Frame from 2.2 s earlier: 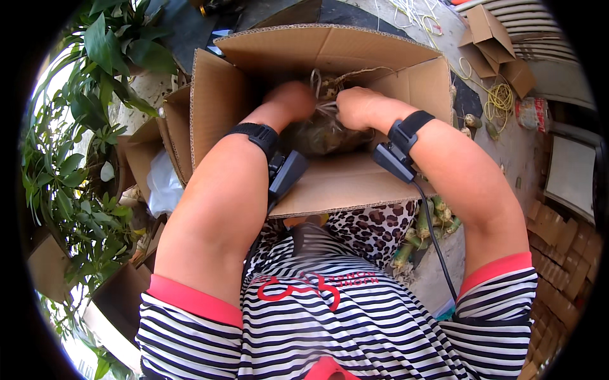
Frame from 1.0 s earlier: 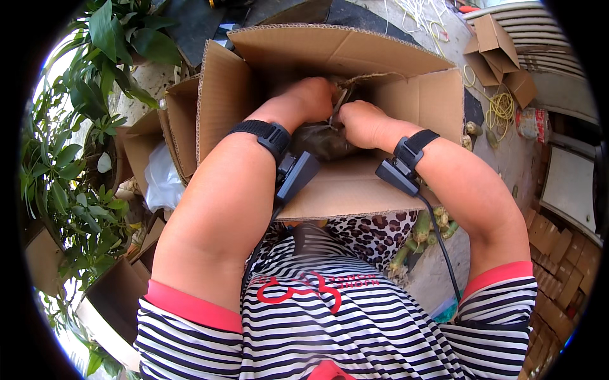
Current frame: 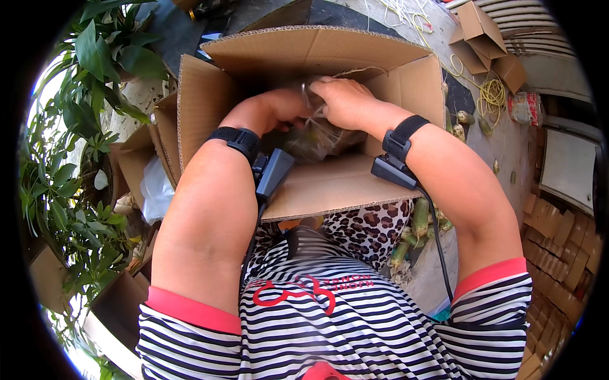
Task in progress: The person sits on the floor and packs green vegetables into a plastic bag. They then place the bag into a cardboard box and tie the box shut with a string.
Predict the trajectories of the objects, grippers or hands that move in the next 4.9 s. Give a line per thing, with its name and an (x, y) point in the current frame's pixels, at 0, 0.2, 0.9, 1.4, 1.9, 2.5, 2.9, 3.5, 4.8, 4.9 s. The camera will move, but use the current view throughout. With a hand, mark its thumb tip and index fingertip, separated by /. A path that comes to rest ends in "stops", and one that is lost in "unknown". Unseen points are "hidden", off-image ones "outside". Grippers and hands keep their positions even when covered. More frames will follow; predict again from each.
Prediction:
left hand: (316, 113)/(316, 111) (315, 108)/(316, 109) (313, 116)/(312, 119) (289, 103)/(290, 105) (298, 96)/(313, 91) (303, 97)/(302, 96) (295, 66)/(297, 73) (321, 70)/(316, 76) (292, 103)/(292, 109) (293, 100)/(295, 106)
right hand: (329, 103)/(320, 98) (335, 127)/(330, 126) (324, 112)/(316, 108) (327, 120)/(328, 121) (329, 119)/(326, 117) (325, 112)/(318, 105) (336, 124)/(325, 118) (352, 121)/(334, 116) (329, 118)/(318, 106) (328, 117)/(318, 110)

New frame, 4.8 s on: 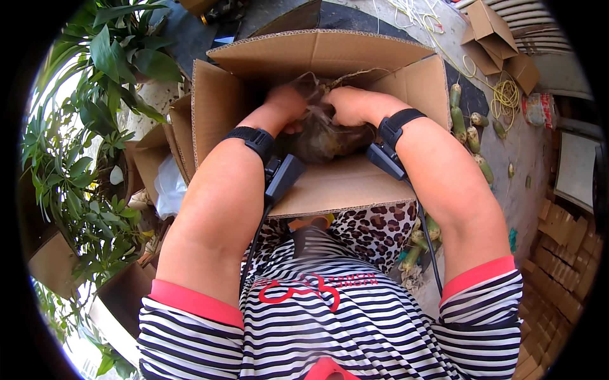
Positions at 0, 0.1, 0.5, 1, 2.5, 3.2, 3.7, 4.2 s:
left hand: (302, 104)/(303, 111) (303, 101)/(306, 107) (310, 114)/(311, 108) (309, 114)/(307, 111) (313, 122)/(315, 126) (309, 100)/(313, 100) (295, 74)/(298, 80) (308, 121)/(307, 123)

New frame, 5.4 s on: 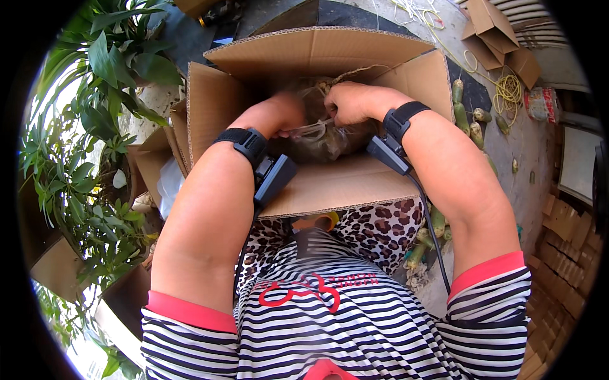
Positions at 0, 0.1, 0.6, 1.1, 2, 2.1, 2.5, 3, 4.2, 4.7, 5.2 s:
clear plastic bag of green radishes: (324, 137) (324, 138) (326, 141) (328, 134) (317, 120) (317, 117) (282, 102) (270, 99) (278, 60) (284, 61) (301, 104)
green radish with a long root: (319, 89) (319, 89) (319, 89) (319, 89) (319, 89) (319, 89) (309, 88) (341, 110) (408, 57) stops
left hand: (302, 129)/(295, 132) (311, 128)/(306, 131) (322, 113)/(323, 124) (328, 113)/(322, 119) (265, 119)/(263, 106) (273, 128)/(266, 96) (237, 118)/(241, 93) (234, 119)/(234, 89) (207, 126)/(249, 116) (226, 133)/(257, 124) (252, 144)/(264, 140)
right hand: (341, 123)/(335, 115) (342, 121)/(335, 113) (334, 119)/(321, 109) (357, 114)/(351, 103) (403, 115)/(413, 101) (403, 104)/(404, 82) (328, 94)/(323, 87) (351, 87)/(354, 86) (259, 121)/(266, 125) (272, 117)/(272, 110) (386, 108)/(387, 110)

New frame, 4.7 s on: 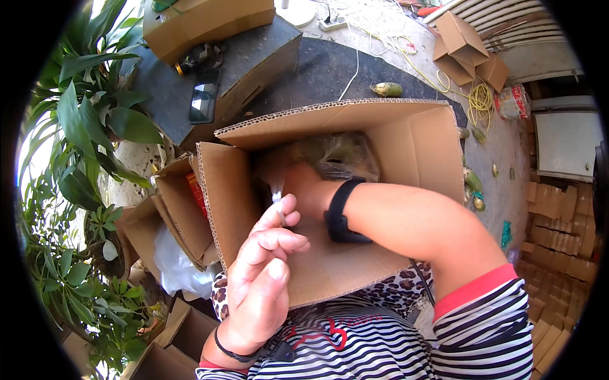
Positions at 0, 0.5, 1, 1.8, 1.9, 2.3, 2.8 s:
clear plastic bag of green radishes: (325, 160) (324, 187) (342, 197) (368, 213) (371, 216) (352, 217) (332, 210)
left hand: (281, 265)/(300, 236) (297, 256)/(307, 248) (300, 237)/(297, 209) (306, 205)/(302, 186) (348, 213)/(348, 201) (351, 151)/(343, 151) (334, 160)/(344, 151)
right hand: (276, 186)/(273, 176) (399, 172)/(398, 171) (411, 191)/(415, 196) (436, 175)/(424, 178) (402, 181)/(388, 181) (345, 170)/(318, 161) (320, 139)/(310, 139)

